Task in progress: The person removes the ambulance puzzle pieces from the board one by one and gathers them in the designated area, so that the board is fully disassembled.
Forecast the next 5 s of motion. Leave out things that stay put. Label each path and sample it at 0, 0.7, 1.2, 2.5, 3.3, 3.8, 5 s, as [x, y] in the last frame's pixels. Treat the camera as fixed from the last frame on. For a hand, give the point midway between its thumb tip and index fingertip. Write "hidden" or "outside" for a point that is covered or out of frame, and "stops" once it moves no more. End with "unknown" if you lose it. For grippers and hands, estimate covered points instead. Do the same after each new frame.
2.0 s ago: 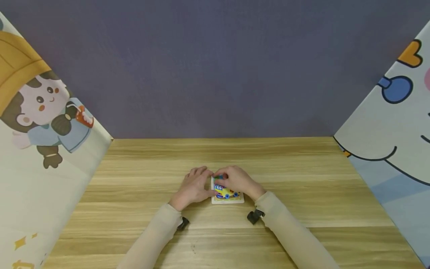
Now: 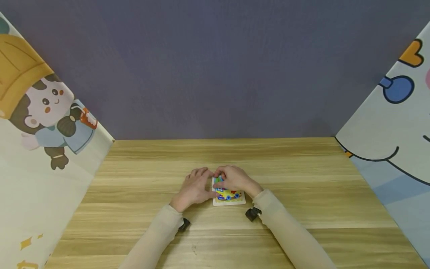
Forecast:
green and blue puzzle piece with tree: [218, 180] [219, 181] [219, 180] [220, 181] [227, 180] [233, 181] [236, 181]
right hand: [215, 185] [215, 185] [215, 182] [219, 180] [230, 178] [234, 181] [238, 185]

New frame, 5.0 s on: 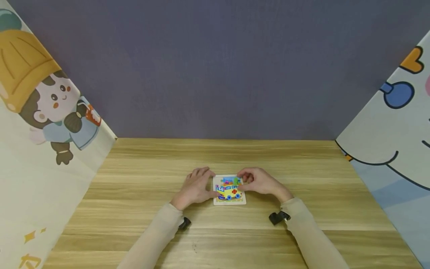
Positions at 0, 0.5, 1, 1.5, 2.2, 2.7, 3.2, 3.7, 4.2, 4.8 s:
green and blue puzzle piece with tree: [238, 181] [251, 179] [269, 178] [274, 178] [274, 178] [274, 179] [273, 183] stops
right hand: [239, 185] [255, 183] [273, 181] [277, 181] [276, 181] [276, 181] [268, 178] [250, 178] [232, 180] [224, 185]

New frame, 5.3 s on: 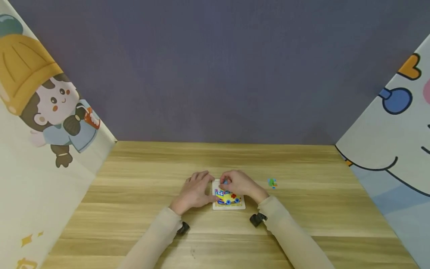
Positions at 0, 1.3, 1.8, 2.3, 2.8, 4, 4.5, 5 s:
right hand: [221, 187] [222, 187] [221, 188] [221, 187] [222, 187] [225, 187] [227, 186] [230, 185]

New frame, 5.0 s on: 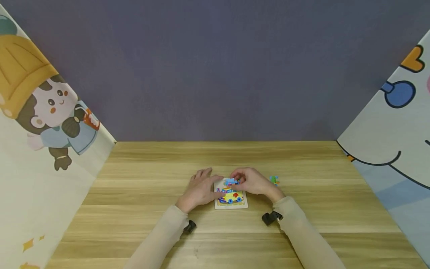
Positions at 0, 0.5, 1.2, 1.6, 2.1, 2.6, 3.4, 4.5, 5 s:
blue puzzle piece with red spot: [231, 182] [231, 181] [230, 181] [235, 179] [244, 176] [256, 174] [274, 172] [287, 179] [288, 180]
right hand: [232, 184] [232, 184] [231, 183] [237, 182] [248, 179] [260, 176] [278, 173] [291, 180] [292, 180]

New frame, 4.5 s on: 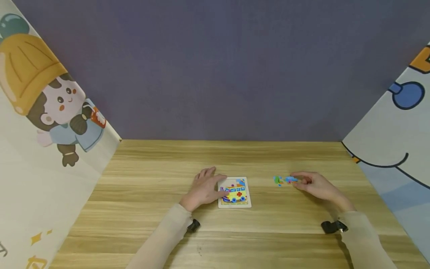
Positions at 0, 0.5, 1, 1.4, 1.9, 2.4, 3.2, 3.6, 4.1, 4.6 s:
right hand: [295, 180] [296, 181] [296, 181] [298, 179] [296, 170] [267, 170] [240, 181] stops

